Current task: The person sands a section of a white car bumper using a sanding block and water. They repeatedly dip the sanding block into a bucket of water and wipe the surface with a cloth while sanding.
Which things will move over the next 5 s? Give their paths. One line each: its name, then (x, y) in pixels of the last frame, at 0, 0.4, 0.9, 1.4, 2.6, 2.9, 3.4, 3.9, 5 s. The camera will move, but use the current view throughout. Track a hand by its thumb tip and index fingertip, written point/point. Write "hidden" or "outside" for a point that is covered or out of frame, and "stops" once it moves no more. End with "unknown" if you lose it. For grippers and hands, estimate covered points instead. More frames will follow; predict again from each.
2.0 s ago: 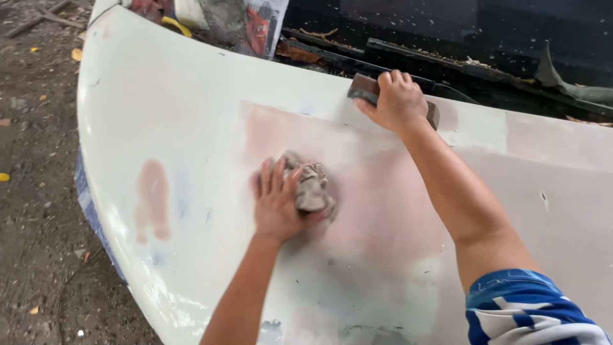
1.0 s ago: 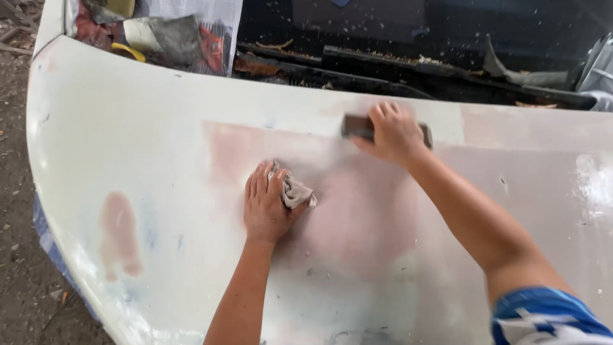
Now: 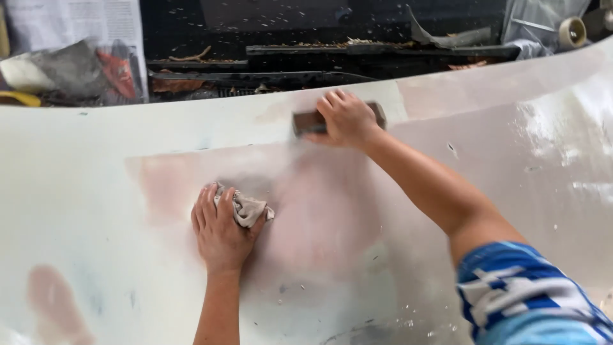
brown sanding block with sandpaper: (339, 120) (343, 124) (330, 99) (324, 90) (343, 84) (351, 114) (338, 83) (319, 88) (309, 107)
crumpled grey-beige cloth: (245, 208) (249, 204) (251, 200) (250, 195) (249, 200) (248, 199) (247, 192) stops
right hand: (306, 136)/(325, 107) (306, 137)/(324, 107) (297, 120)/(315, 91) (289, 112)/(310, 85) (312, 105)/(334, 81) (321, 128)/(337, 100) (309, 102)/(330, 75) (288, 109)/(308, 81) (278, 127)/(294, 96)

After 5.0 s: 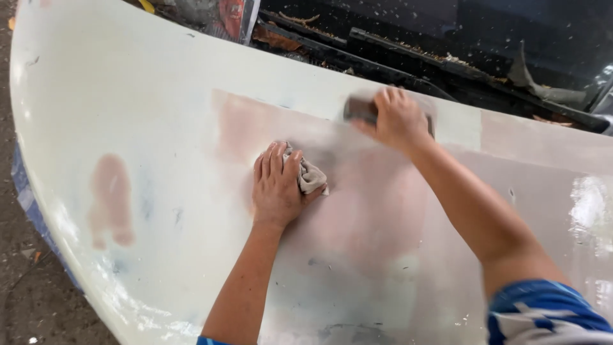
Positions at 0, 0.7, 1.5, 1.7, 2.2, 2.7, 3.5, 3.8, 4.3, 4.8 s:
brown sanding block with sandpaper: (389, 117) (374, 121) (373, 102) (366, 102) (410, 278) outside (336, 206) (349, 125) (362, 136) (381, 123)
crumpled grey-beige cloth: (306, 174) (305, 171) (308, 174) (306, 170) (329, 210) (366, 337) (364, 135) (473, 205) (483, 203) (477, 203)
left hand: (323, 183)/(297, 151) (319, 186)/(296, 151) (321, 186)/(297, 151) (322, 185)/(297, 149) (342, 220)/(321, 200) outside/(345, 310) (348, 220)/(340, 181) (380, 143)/(399, 121) (405, 165)/(391, 123) (418, 155)/(400, 117)
right hand: (354, 125)/(378, 102) (339, 120)/(365, 98) (340, 112)/(360, 84) (335, 106)/(360, 82) (438, 248)/(410, 239) outside/(371, 302) (357, 151)/(377, 131) (460, 196)/(472, 188) (471, 202)/(493, 197) (466, 204)/(487, 201)

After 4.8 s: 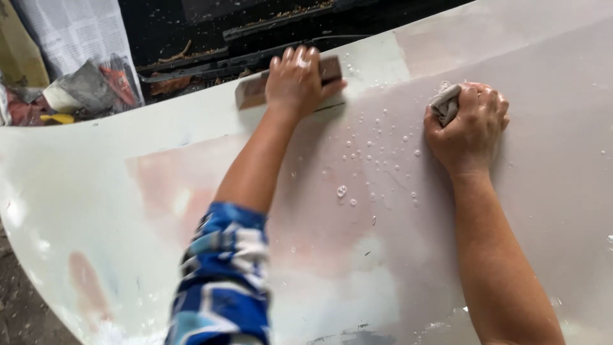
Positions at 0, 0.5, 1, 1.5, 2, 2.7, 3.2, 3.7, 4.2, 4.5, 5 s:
brown sanding block with sandpaper: (289, 82) (290, 73) (267, 104) (250, 105) (269, 74) (248, 95) (277, 64) (290, 84) (275, 108) (293, 80) (272, 113)
crumpled grey-beige cloth: (447, 103) (454, 100) (462, 109) (461, 104) (458, 120) (455, 115) (458, 113) (454, 112) (451, 114) (446, 114) (445, 113)
left hand: (344, 91)/(311, 64) (343, 85)/(310, 56) (325, 107)/(296, 81) (306, 108)/(272, 84) (325, 81)/(293, 54) (303, 103)/(271, 76) (331, 78)/(298, 53) (345, 88)/(312, 54) (337, 116)/(305, 86) (348, 87)/(315, 58) (334, 124)/(304, 96)
right hand: (435, 110)/(459, 94) (438, 113)/(459, 96) (446, 112)/(463, 97) (442, 115)/(458, 102) (440, 128)/(450, 100) (439, 123)/(450, 100) (440, 121)/(452, 99) (436, 122)/(446, 95) (431, 124)/(440, 97) stops

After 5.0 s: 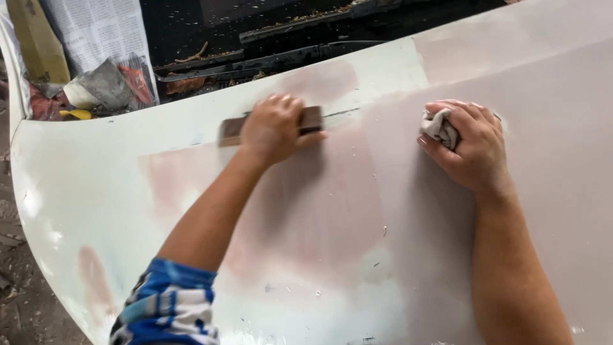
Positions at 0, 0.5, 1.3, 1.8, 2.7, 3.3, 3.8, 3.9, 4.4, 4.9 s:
brown sanding block with sandpaper: (271, 126) (274, 124) (284, 124) (301, 122) (306, 97) (310, 91) (309, 110) (307, 107) (305, 84) (301, 63)
left hand: (332, 136)/(303, 109) (341, 131)/(309, 101) (347, 134)/(315, 106) (361, 125)/(328, 99) (362, 108)/(330, 79) (365, 92)/(332, 68) (367, 116)/(339, 77) (366, 114)/(338, 80) (362, 88)/(329, 66) (359, 69)/(324, 46)

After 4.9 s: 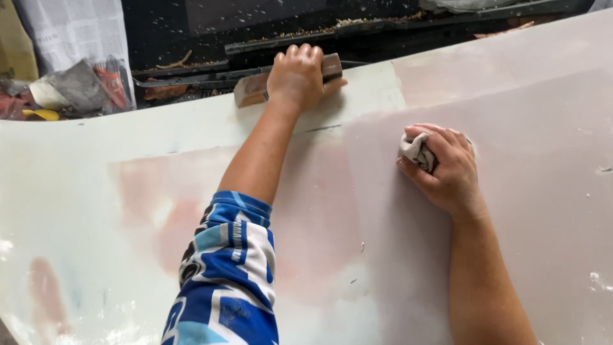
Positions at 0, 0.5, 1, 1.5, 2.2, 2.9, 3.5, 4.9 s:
brown sanding block with sandpaper: (288, 80) (278, 98) (275, 130) (255, 137) (326, 116) (273, 136) (301, 88) (395, 218)
crumpled grey-beige cloth: (418, 151) (423, 150) (429, 153) (431, 147) (433, 143) (436, 140) (434, 142) (488, 132)
left hand: (344, 91)/(312, 65) (329, 112)/(298, 87) (334, 144)/(306, 114) (322, 142)/(290, 118) (375, 133)/(343, 105) (334, 148)/(305, 123) (356, 97)/(323, 75) (451, 182)/(411, 141)
right hand: (403, 161)/(412, 133) (405, 161)/(414, 133) (413, 158)/(423, 132) (418, 156)/(428, 131) (418, 153)/(427, 128) (421, 153)/(430, 128) (419, 149)/(428, 124) (496, 127)/(504, 113)

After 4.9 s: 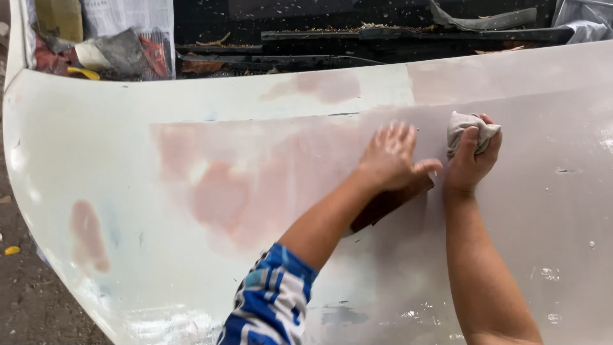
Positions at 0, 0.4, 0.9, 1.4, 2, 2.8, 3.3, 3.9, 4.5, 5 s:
brown sanding block with sandpaper: (388, 201) (388, 201) (388, 201) (380, 202) (336, 104) (346, 109) (345, 107) (327, 102) (329, 94) (329, 83)
crumpled grey-beige cloth: (471, 133) (467, 130) (460, 129) (442, 131) stops
left hand: (439, 171)/(406, 137) (366, 134)/(343, 99) (207, 160)/(168, 141) (206, 161)/(169, 145) (210, 164)/(175, 149) (208, 163)/(174, 147) (203, 165)/(167, 148) (204, 166)/(168, 151) (207, 155)/(180, 138) (242, 155)/(216, 126)
right hand: (478, 128)/(485, 117) (465, 124)/(475, 113) (449, 126)/(491, 109) (375, 186)/(419, 179) (328, 114)/(320, 82) (329, 126)/(324, 96) (315, 121)/(330, 97) (298, 116)/(317, 86) (301, 113)/(324, 84) (294, 100)/(319, 72)

